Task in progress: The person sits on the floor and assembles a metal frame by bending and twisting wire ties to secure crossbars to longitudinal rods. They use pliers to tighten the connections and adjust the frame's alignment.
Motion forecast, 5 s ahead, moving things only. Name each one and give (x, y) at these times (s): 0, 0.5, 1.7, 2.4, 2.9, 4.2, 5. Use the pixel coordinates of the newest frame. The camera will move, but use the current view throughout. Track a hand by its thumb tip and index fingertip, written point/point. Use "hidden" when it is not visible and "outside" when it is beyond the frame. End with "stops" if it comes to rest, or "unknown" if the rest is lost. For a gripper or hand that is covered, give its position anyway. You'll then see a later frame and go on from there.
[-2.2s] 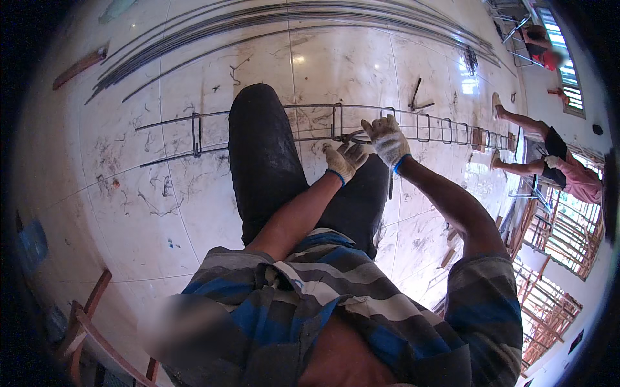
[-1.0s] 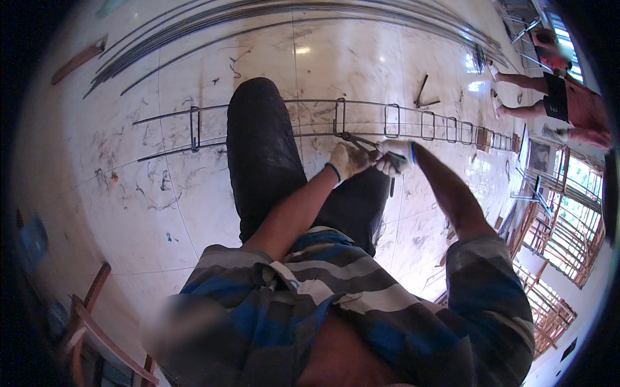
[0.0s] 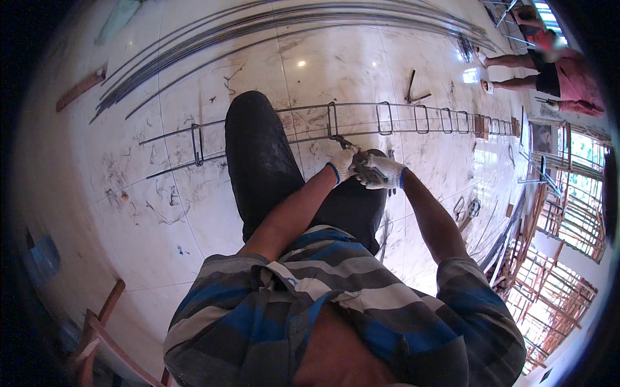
metal pliers: (351, 150) (353, 154) (354, 154) (355, 157) (370, 171) (367, 266) (361, 117)
left hand: (355, 144)/(361, 149) (353, 142)/(356, 150) (354, 143)/(361, 148) (345, 144)/(349, 152) (363, 172)/(367, 176) (323, 132)/(328, 96) (330, 160)/(325, 136)
right hand: (362, 159)/(357, 168) (350, 168)/(365, 162) (356, 158)/(353, 167) (357, 152)/(346, 159) (364, 189)/(354, 189) (358, 269)/(353, 270) (354, 133)/(364, 120)

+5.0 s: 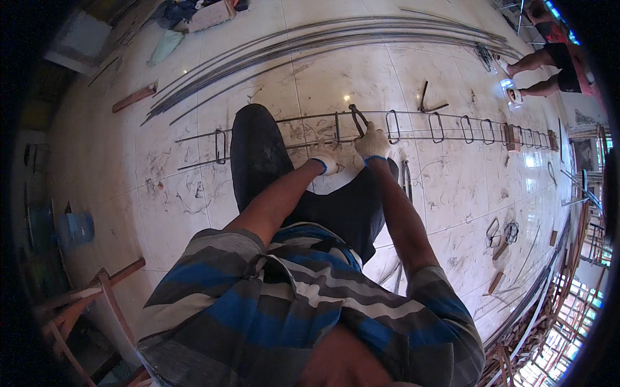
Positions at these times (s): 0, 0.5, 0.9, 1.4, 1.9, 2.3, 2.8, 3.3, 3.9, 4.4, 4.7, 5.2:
metal pliers: (359, 121) (358, 117) (359, 116) (367, 140) (405, 199) (382, 244) (360, 258) (358, 263) (358, 263) (358, 263) hidden hidden
thin tie wire: hidden hidden hidden hidden hidden hidden hidden (401, 242) (419, 183) (396, 185) (379, 191) (352, 182)
left hand: (341, 170)/(339, 148) (343, 167)/(339, 146) (340, 169)/(341, 146) (328, 180)/(324, 156) (312, 156)/(302, 156) (315, 140)/(324, 106) (320, 135)/(329, 109) (322, 142)/(323, 112) (319, 158)/(318, 131) (376, 169)/(384, 169) (378, 172)/(389, 167) (342, 165)/(351, 136)
right hand: (358, 140)/(369, 127) (358, 139)/(365, 122) (360, 138)/(368, 121) (366, 160)/(379, 146) (391, 222)/(405, 213) (363, 258)/(380, 253) (339, 276)/(358, 266) (372, 238)/(376, 234) (409, 183)/(410, 180) (398, 200)/(402, 192) (376, 206)/(383, 194) (360, 208)/(357, 190)

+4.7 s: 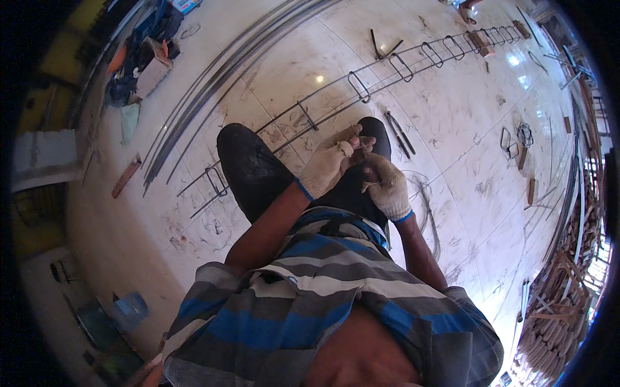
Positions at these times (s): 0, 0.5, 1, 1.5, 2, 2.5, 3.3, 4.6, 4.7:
thin tie wire: (364, 155) (337, 157) (329, 138) (302, 105) (295, 107) (299, 102) (305, 95) (311, 106) (311, 106)
left hand: (351, 138)/(361, 128) (318, 147)/(313, 118) (306, 128)/(305, 106) (286, 104)/(283, 106) (298, 117)/(299, 121) (298, 106)/(296, 107) (302, 102)/(303, 102) (304, 109)/(304, 106) (304, 109)/(304, 106)
right hand: (368, 170)/(369, 155) (354, 178)/(345, 163) (337, 153)/(334, 142) (317, 119)/(316, 117) (295, 120)/(295, 121) (308, 130)/(309, 131) (309, 87)/(309, 85) (321, 124)/(317, 109) (320, 124)/(314, 108)

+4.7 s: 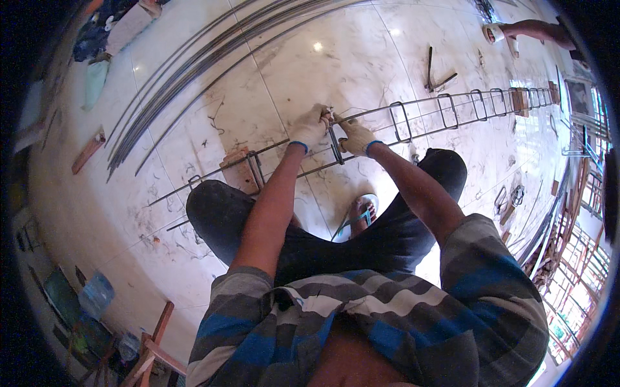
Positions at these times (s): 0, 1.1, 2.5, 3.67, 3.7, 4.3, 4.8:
thin tie wire: (333, 114) (314, 102) (325, 101) hidden hidden (313, 108) (312, 112)
left hand: (325, 117)/(325, 112) (324, 111)/(329, 105) (326, 110)/(328, 106) (318, 112)/(316, 114) (319, 113)/(317, 114) (311, 108)/(314, 110) (291, 119)/(295, 114)
right hand: (340, 142)/(336, 119) (315, 91)/(315, 86) (333, 108)/(341, 98) (298, 125)/(307, 122) (296, 125)/(305, 123) (442, 174)/(445, 161) (381, 246)/(387, 244)

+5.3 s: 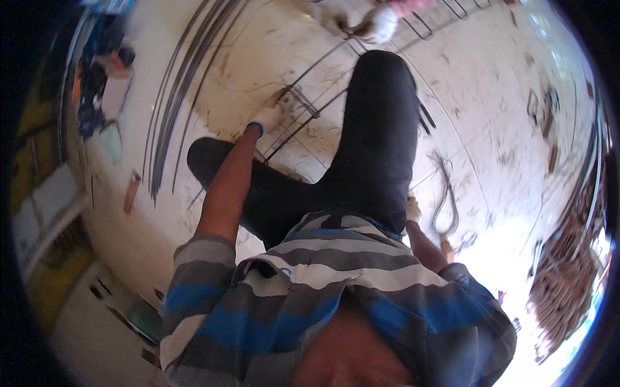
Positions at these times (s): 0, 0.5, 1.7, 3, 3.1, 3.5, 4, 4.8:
metal pliers: (413, 204) (429, 203) hidden (429, 198) (429, 200) (437, 204) (460, 125) (285, 52)
thin tie wire: (274, 92) (232, 104) (175, 108) (175, 108) (175, 108) (175, 108) (221, 119) (218, 126)
left hand: (281, 103)/(282, 93) (289, 97)/(292, 83) (225, 100)/(232, 108) (232, 82)/(226, 80) (227, 84)/(228, 83) (291, 117)/(291, 111) (298, 92)/(294, 82) (301, 87)/(302, 84)
right hand: (401, 202)/(408, 199) (427, 182)/(423, 179) (421, 184)/(423, 179) (424, 198)/(426, 197) (424, 195)/(425, 194) (427, 191)/(428, 185) (462, 148)/(459, 131) (298, 36)/(285, 40)

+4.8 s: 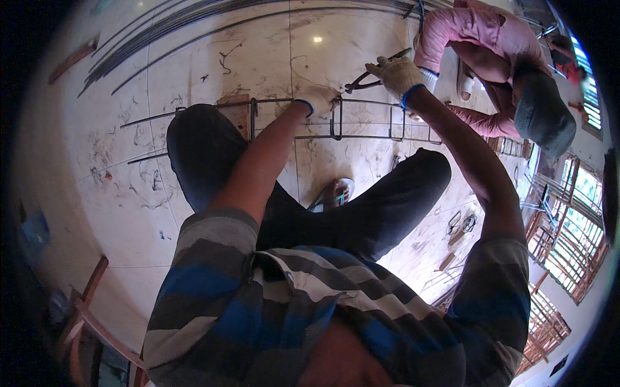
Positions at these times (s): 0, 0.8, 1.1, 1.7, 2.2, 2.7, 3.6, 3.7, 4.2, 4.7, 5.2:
metal pliers: (370, 76) (359, 75) (357, 77) (357, 79) (365, 107) (365, 97) (359, 81) (357, 77) (344, 57) (343, 61) (347, 68)
thin tie wire: (312, 77) (300, 78) (299, 78) (297, 78) (328, 93) (330, 94) hidden hidden hidden hidden (338, 90)
left hand: (333, 104)/(333, 101) (336, 106)/(328, 103) (335, 107)/(332, 104) (334, 107)/(332, 103) (336, 105)/(339, 99) (336, 106)/(337, 102) (370, 87)/(364, 90) (366, 86)/(360, 89) (360, 83)/(358, 87) (359, 84)/(354, 82) (337, 111)/(336, 97)
right hand: (386, 77)/(372, 67) (374, 70)/(354, 65) (372, 68)/(353, 64) (375, 77)/(367, 66) (379, 117)/(385, 109) (386, 104)/(387, 93) (359, 75)/(352, 63) (349, 69)/(344, 48) (347, 53)/(359, 38) (337, 42)/(331, 48) (337, 36)/(340, 46)

